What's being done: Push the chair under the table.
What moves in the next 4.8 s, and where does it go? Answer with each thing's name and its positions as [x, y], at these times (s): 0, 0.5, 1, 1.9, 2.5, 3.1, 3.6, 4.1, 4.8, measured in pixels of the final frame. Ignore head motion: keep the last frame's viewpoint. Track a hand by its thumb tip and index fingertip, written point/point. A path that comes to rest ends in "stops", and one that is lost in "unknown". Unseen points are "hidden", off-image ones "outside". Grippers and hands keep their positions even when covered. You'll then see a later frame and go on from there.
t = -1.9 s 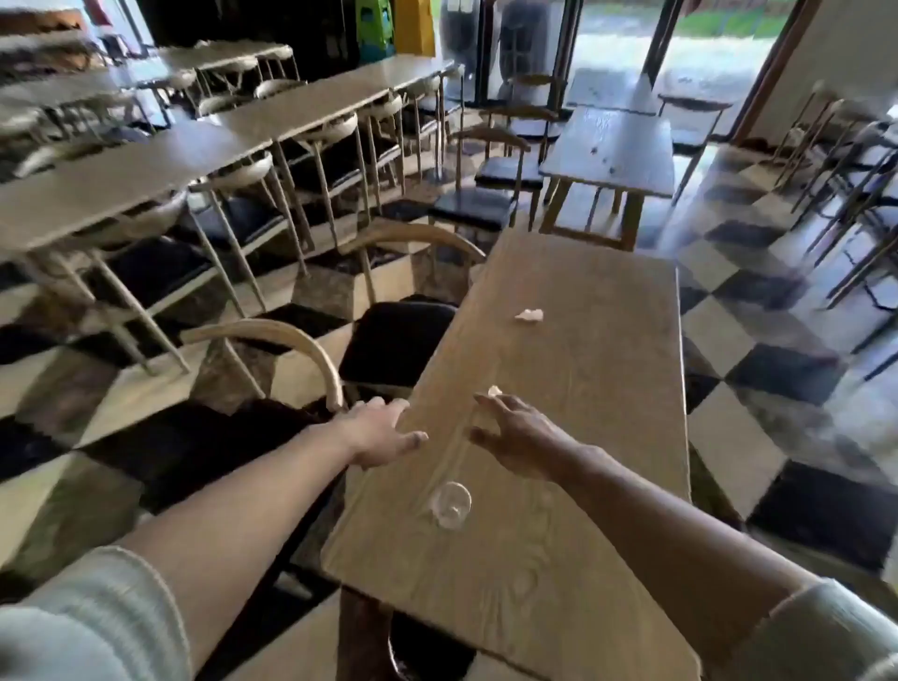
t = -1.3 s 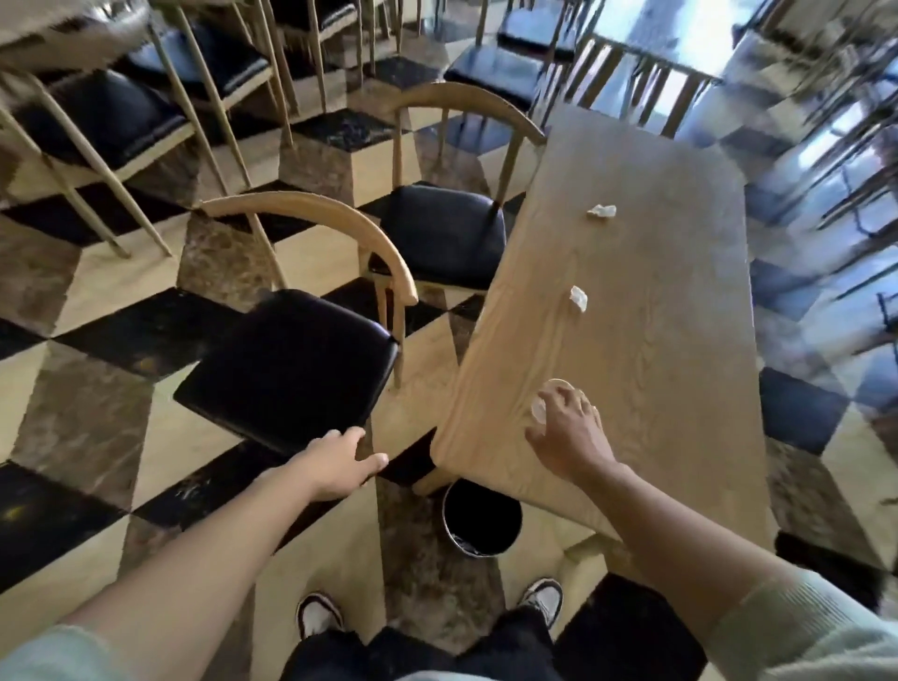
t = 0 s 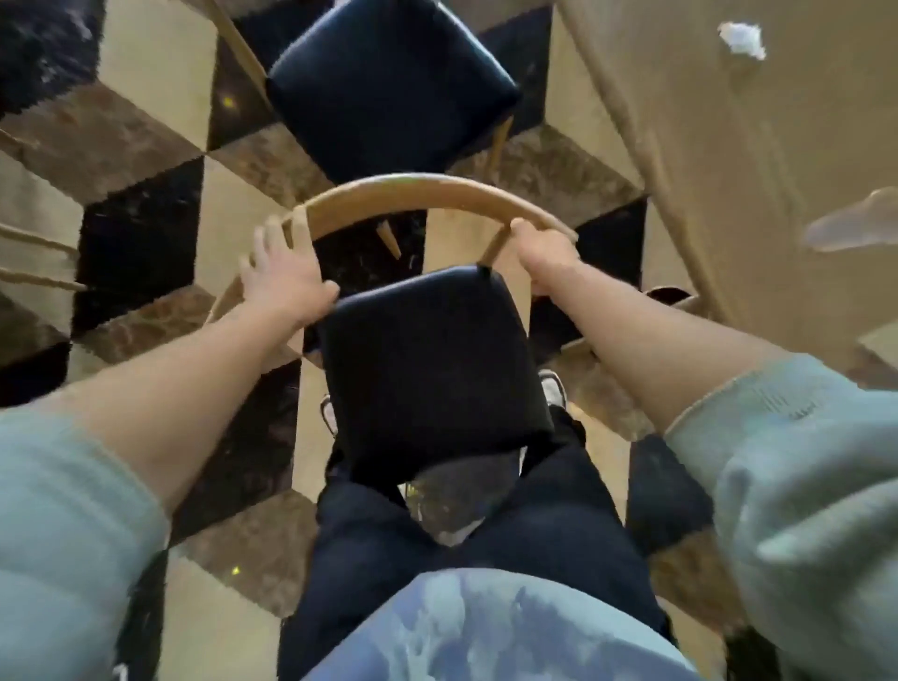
wooden chair with black seat: [428, 358] [420, 330] [435, 308] [529, 215] [573, 227] [584, 200] stops
wooden chair with black seat: [390, 84] [390, 84] [390, 84] [390, 84] [390, 84] [390, 84] [382, 43] [373, 111] [416, 44]
left hand: [333, 286]/[300, 210] [239, 266]/[224, 269] [344, 345]/[345, 363] [420, 237]/[411, 209] [557, 228]/[523, 236] [260, 55]/[266, 73] outside outside outside
right hand: [515, 219]/[520, 247] [392, 120]/[396, 148] [305, 166]/[364, 146] [506, 343]/[516, 335] [613, 342]/[616, 331] [388, 126]/[396, 117] outside outside outside

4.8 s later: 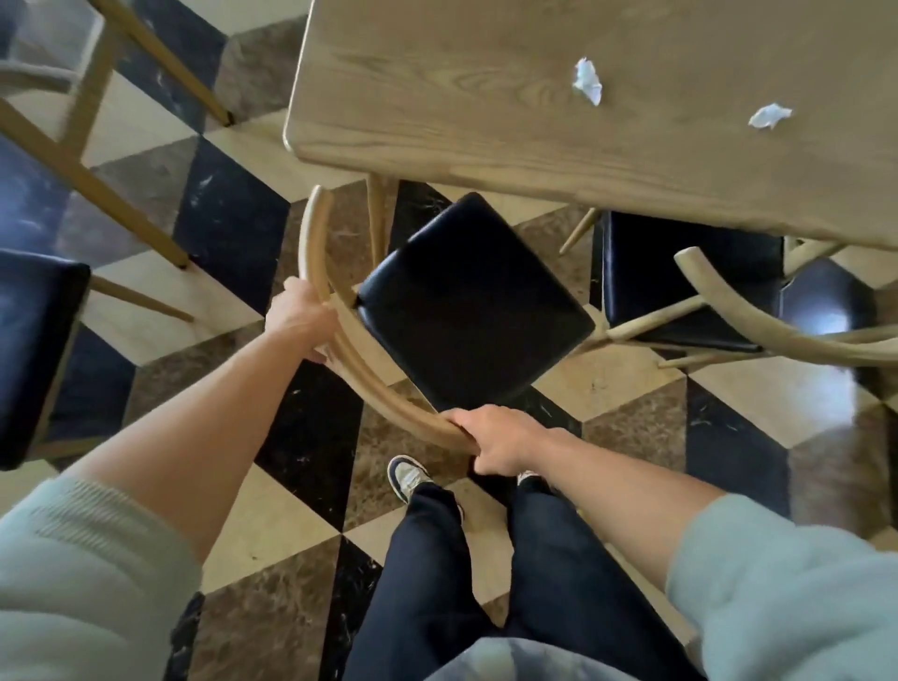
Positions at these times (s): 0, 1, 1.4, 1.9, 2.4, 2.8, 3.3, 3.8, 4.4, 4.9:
wooden chair with black seat: [467, 309] [441, 235] [441, 235] hidden hidden hidden hidden hidden hidden hidden
wooden chair with black seat: [34, 351] [34, 351] [34, 351] [34, 351] [10, 371] [28, 345] outside outside outside outside
left hand: [332, 313]/[309, 302] [377, 294]/[379, 301] outside outside outside outside outside outside outside outside
right hand: [481, 466]/[445, 419] [524, 265]/[498, 263] [113, 308]/[117, 308] outside outside outside outside outside outside outside

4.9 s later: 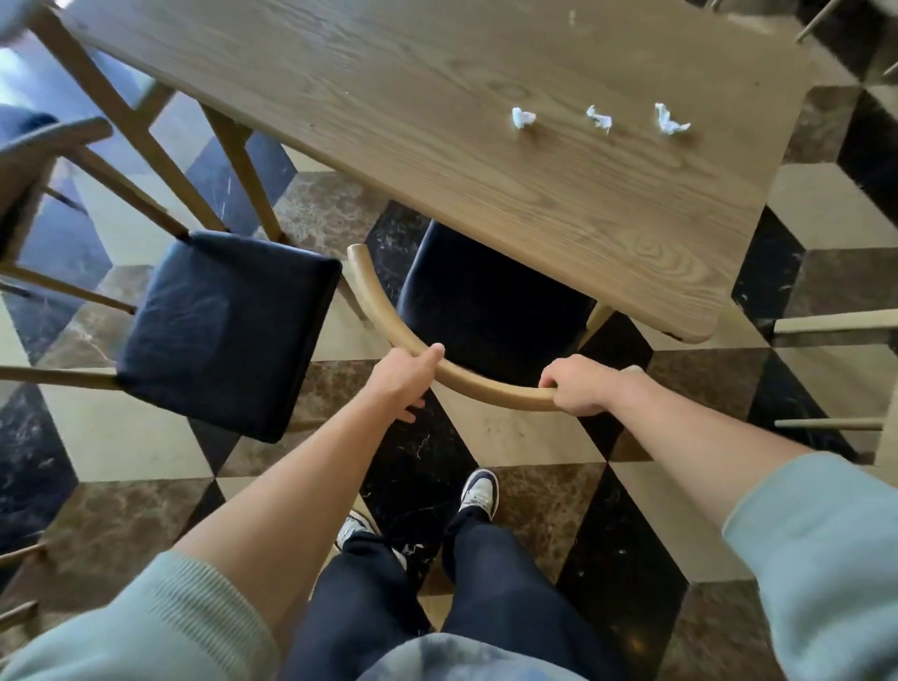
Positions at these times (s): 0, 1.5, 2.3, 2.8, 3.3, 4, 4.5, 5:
wooden chair with black seat: [491, 312] [463, 268] [463, 268] [463, 268] hidden hidden hidden hidden
wooden chair with black seat: [229, 330] [233, 294] [310, 203] [304, 196] stops
wooden chair with black seat: [25, 168] [25, 168] [25, 168] [25, 168] [25, 168] outside outside outside
left hand: [438, 346]/[425, 367] outside [119, 190]/[123, 208] [13, 183]/[44, 196] outside outside outside outside
right hand: [554, 396]/[539, 393] outside [214, 247]/[201, 225] [57, 189]/[72, 178] outside outside outside outside

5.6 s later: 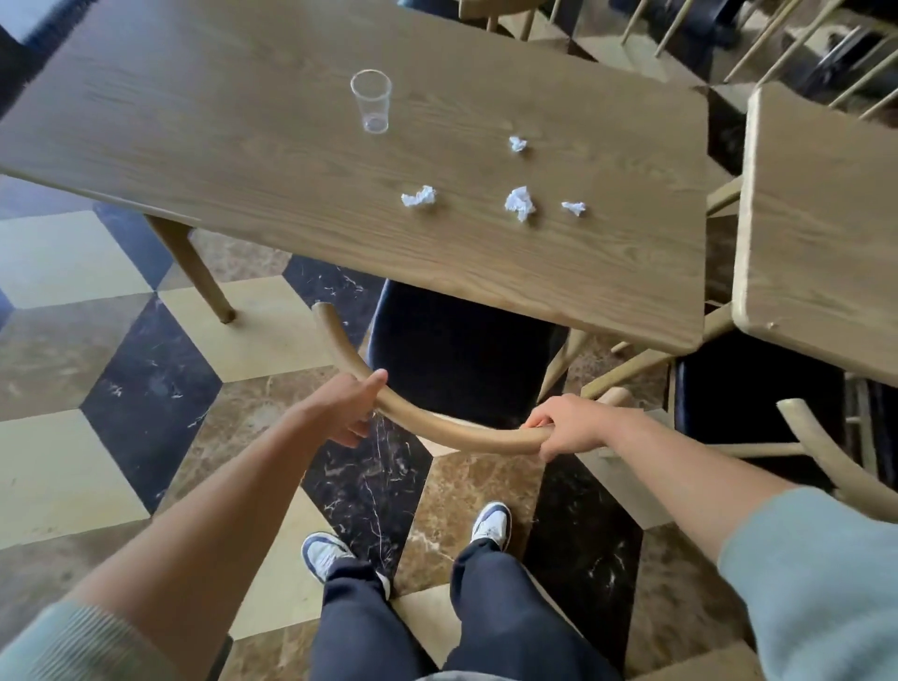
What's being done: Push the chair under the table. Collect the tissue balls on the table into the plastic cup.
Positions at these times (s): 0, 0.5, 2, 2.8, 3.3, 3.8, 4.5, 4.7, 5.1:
wooden chair with black seat: [463, 361] [455, 391] stops
wooden chair with black seat: [477, 8] [477, 8] [477, 8] [477, 8] [477, 8] [477, 8] [459, 18] [460, 17] [446, 46]
left hand: [386, 370]/[376, 408] [84, 351]/[102, 382] outside outside unknown
right hand: [542, 458]/[526, 442] [274, 355]/[267, 357] outside outside outside outside outside outside outside

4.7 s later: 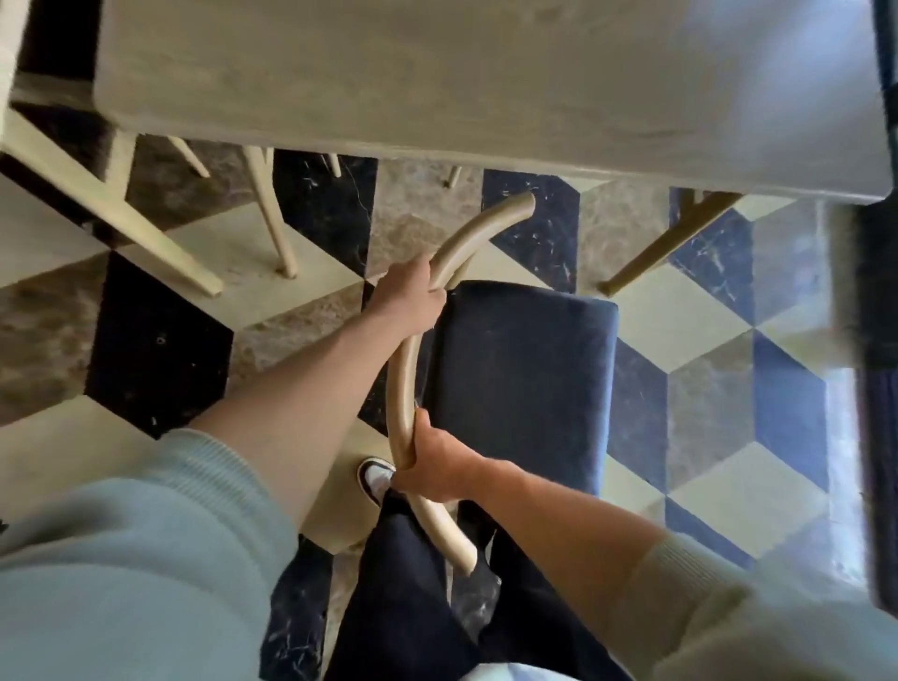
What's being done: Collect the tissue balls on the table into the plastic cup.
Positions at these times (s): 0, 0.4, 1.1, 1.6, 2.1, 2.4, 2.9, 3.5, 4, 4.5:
wooden chair with black seat: [516, 382] [520, 320] [613, 270] [586, 277] [586, 277] [586, 277] [586, 277] hidden hidden hidden
left hand: [440, 290]/[427, 279] [418, 301]/[395, 291] [687, 291]/[632, 325] [667, 268]/[622, 309] [409, 101]/[402, 117] [383, 39]/[378, 56] outside outside outside outside
right hand: [394, 480]/[408, 428] [485, 481]/[462, 418] [787, 327]/[758, 321] [760, 293]/[726, 290] [590, 91]/[571, 105] outside outside outside outside outside

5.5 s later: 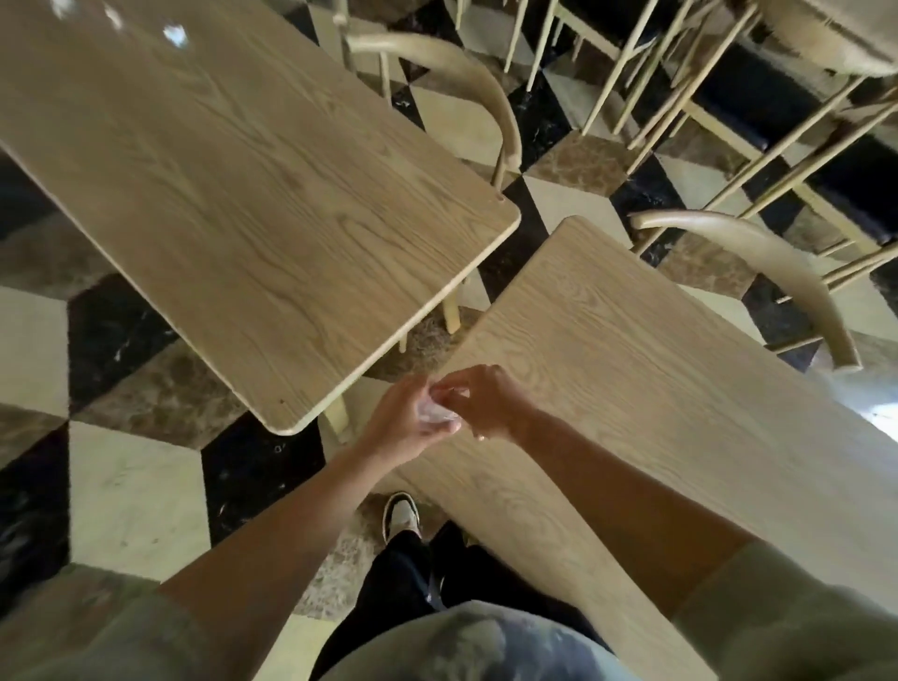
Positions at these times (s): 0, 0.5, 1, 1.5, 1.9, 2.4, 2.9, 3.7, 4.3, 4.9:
clear plastic cup: [436, 409] [279, 450] outside outside outside outside outside outside outside outside
crumpled white tissue ball: [175, 35] [175, 35] [175, 35] [175, 35] [175, 35] outside hidden hidden hidden hidden
crumpled white tissue ball: [114, 17] [114, 17] [114, 17] [114, 17] [114, 17] outside hidden hidden hidden hidden
crumpled white tissue ball: [62, 7] [62, 7] [62, 7] [62, 7] [62, 7] outside outside hidden hidden hidden
left hand: [459, 421]/[449, 398] [300, 470]/[284, 429] [10, 375]/outside outside [10, 28]/[7, 18] outside outside outside outside outside
right hand: [438, 392]/[429, 391] [312, 480]/[290, 474] outside [100, 117]/[100, 123] [184, 23]/[210, 46] outside outside outside outside outside

